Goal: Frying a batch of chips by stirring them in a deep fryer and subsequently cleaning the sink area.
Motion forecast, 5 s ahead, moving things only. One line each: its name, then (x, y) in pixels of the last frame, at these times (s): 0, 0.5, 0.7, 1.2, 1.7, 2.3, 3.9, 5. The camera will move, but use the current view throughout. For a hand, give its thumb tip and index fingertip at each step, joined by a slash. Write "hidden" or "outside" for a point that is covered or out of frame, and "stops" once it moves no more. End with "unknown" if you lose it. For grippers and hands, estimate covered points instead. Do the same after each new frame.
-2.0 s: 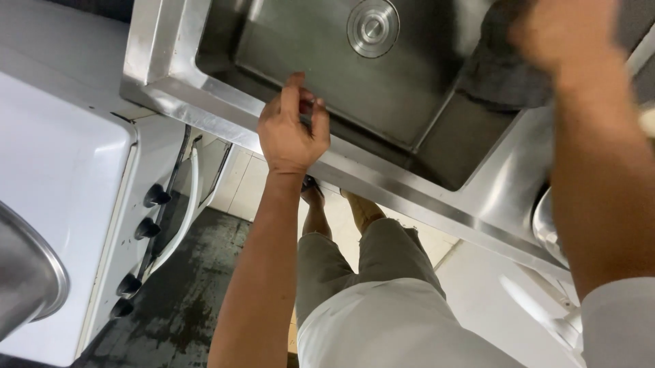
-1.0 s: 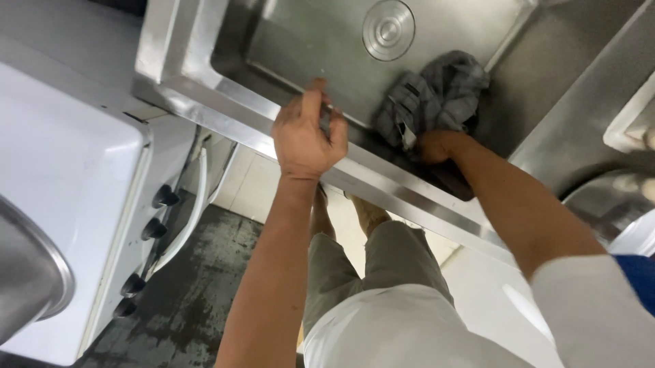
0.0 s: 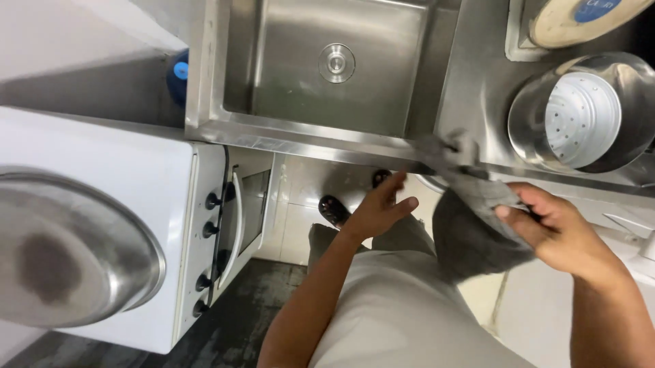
grey checked cloth: (476, 215) (469, 107) (427, 139) (373, 156) (369, 160) (372, 168) (291, 292) (364, 291)
steel pot with white steamer insert: (581, 114) (581, 114) (581, 114) (581, 114) (581, 114) (574, 120) (301, 16) (299, 132)
left hand: (413, 198)/(406, 169) (400, 116)/(384, 68) (376, 169)/(368, 128) (341, 152)/(321, 126) (340, 174)/(307, 162) (350, 200)/(337, 184) (295, 321)/(283, 319) (361, 326)/(347, 317)
right hand: (502, 211)/(498, 194) (559, 90)/(553, 72) (501, 160)/(496, 140) (419, 164)/(422, 149) (465, 173)/(490, 162) (545, 174)/(553, 164) (341, 42)/(330, 45) (342, 269)/(338, 255)

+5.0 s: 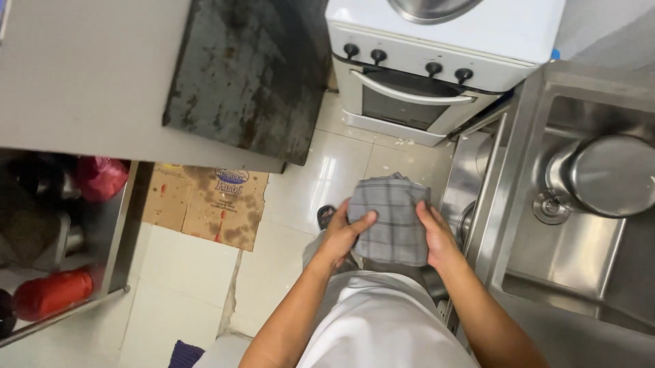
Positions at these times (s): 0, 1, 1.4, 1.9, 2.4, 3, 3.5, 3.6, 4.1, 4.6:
grey checked cloth: (391, 220) (119, 312) (36, 303) outside outside outside outside outside outside outside
long wooden-handled ladle: hidden hidden (36, 63) (36, 63) (36, 63) (9, 39) (32, 40) (70, 34) (154, 56) (155, 51)
left hand: (376, 216)/(362, 201) (75, 319)/(100, 306) (18, 295)/(37, 292) outside outside outside outside outside outside outside
right hand: (418, 201)/(412, 197) (126, 291)/(128, 259) (95, 257)/(107, 245) (10, 225)/(21, 214) (14, 203)/(28, 194) outside outside outside (18, 136)/(45, 112) (10, 132)/(43, 108)

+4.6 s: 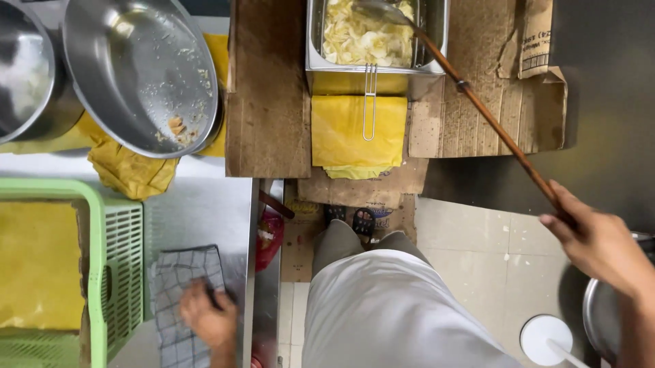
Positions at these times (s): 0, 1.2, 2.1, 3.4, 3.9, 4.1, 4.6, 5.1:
long wooden-handled ladle: (467, 92) (458, 103) (453, 101) (474, 112) (462, 125) (455, 105) (465, 118) (470, 109)
left hand: (222, 286)/(205, 279) (380, 171)/(378, 158) (387, 177)/(383, 163) (387, 158)/(384, 148) (383, 156)/(377, 150) (401, 164)/(395, 155) (389, 161)/(383, 152) (387, 170)/(380, 157)
right hand: (545, 219)/(551, 182) (492, 224)/(502, 193) (523, 218)/(525, 190) (578, 244)/(579, 204) (569, 244)/(566, 207) (546, 225)/(548, 190) (565, 251)/(566, 211) (585, 239)/(588, 199)

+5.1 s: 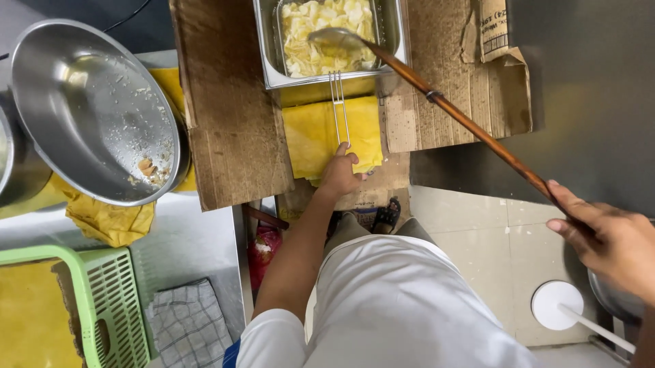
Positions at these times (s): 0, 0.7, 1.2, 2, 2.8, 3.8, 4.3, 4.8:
long wooden-handled ladle: (440, 101) (432, 114) (418, 116) (413, 105) (419, 104) (416, 101) (416, 98) (442, 119)
right hand: (561, 229)/(559, 188) (530, 243)/(528, 201) (497, 243)/(497, 206) (477, 238)/(482, 203) (473, 231)/(479, 199) (478, 227)/(481, 196) (481, 225)/(485, 193) (544, 262)/(545, 221)

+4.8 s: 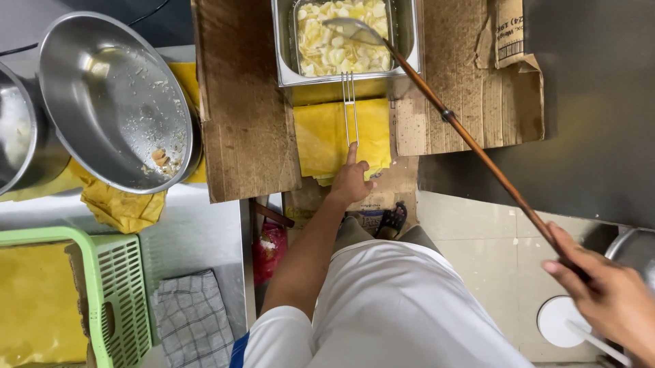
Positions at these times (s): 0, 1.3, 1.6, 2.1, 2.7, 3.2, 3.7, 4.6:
long wooden-handled ladle: (451, 120) (436, 118) (447, 110) (439, 122) (432, 118) (444, 116) (433, 121) (429, 122)
left hand: (376, 186)/(368, 172) (377, 184)/(366, 172) (377, 183)/(366, 172) (377, 184)/(366, 173) (376, 183)/(366, 172) (371, 158)/(362, 159) (375, 167)/(367, 163) (363, 192)/(359, 177)
right hand: (549, 268)/(552, 226) (511, 250)/(511, 216) (514, 247)/(517, 213) (529, 262)/(527, 224) (501, 250)/(503, 215) (493, 260)/(500, 229) (483, 257)/(488, 227) (467, 263)/(476, 233)

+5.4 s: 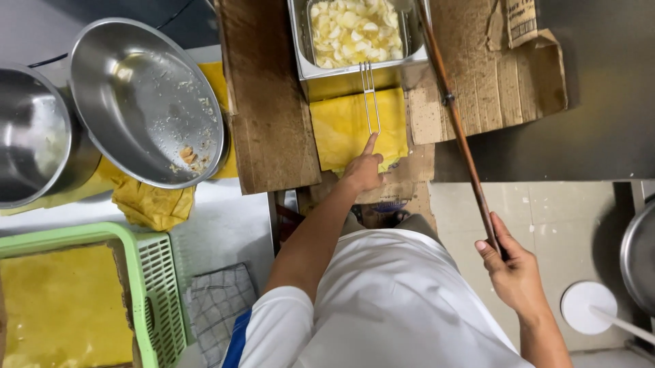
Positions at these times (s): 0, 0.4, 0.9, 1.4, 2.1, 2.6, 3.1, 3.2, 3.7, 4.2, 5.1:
long wooden-handled ladle: (450, 103) (467, 104) (469, 114) (527, 91) (462, 106) (450, 104) (449, 103) (460, 99) (456, 104) (436, 109) (453, 107)
left hand: (383, 183)/(381, 167) (347, 235)/(342, 226) (363, 313)/(366, 313) (369, 310)/(364, 307) (357, 322)/(353, 318) (334, 316)/(332, 311) (326, 306)/(324, 303) (325, 307)/(324, 305) (326, 305)/(326, 303) (326, 309)/(325, 304) (331, 310)/(329, 305)
right hand: (480, 246)/(493, 216) (516, 247)/(523, 215) (526, 232)/(520, 202) (552, 215)/(554, 188) (542, 194)/(538, 161) (538, 205)/(538, 171) (522, 206)/(524, 178) (528, 209)/(532, 180) (538, 219)/(537, 190) (526, 213)/(519, 183) (530, 213)/(531, 185)

